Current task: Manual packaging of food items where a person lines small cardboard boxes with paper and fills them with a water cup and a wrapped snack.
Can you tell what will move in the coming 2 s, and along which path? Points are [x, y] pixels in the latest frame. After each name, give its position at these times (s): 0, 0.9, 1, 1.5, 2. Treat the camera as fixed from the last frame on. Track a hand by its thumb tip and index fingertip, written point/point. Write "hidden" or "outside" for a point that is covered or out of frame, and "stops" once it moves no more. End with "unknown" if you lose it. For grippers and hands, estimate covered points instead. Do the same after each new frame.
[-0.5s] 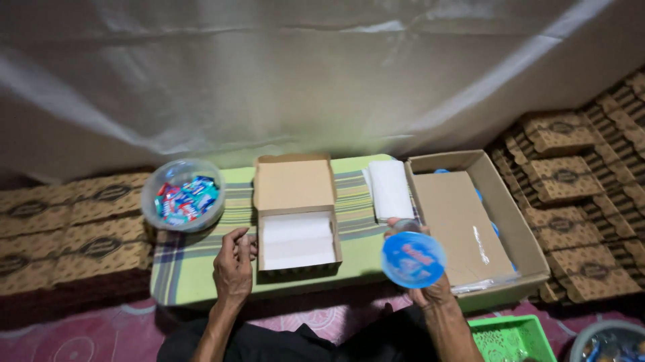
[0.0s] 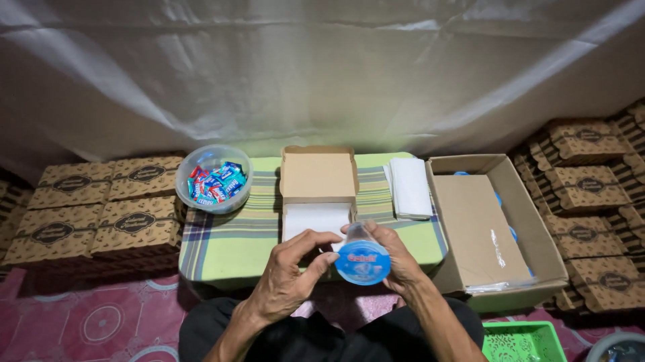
clear water cup with blue lid: [362, 258] [330, 229] [332, 233] [339, 228] [339, 229]
left hand: [333, 259]/[341, 242] [318, 221]/[309, 231] [322, 224]/[314, 232] [326, 232]/[322, 235] [326, 236]/[321, 238]
right hand: [368, 224]/[347, 229] [348, 226]/[341, 210] [348, 228]/[343, 220] [354, 232]/[351, 232] [356, 236]/[354, 234]

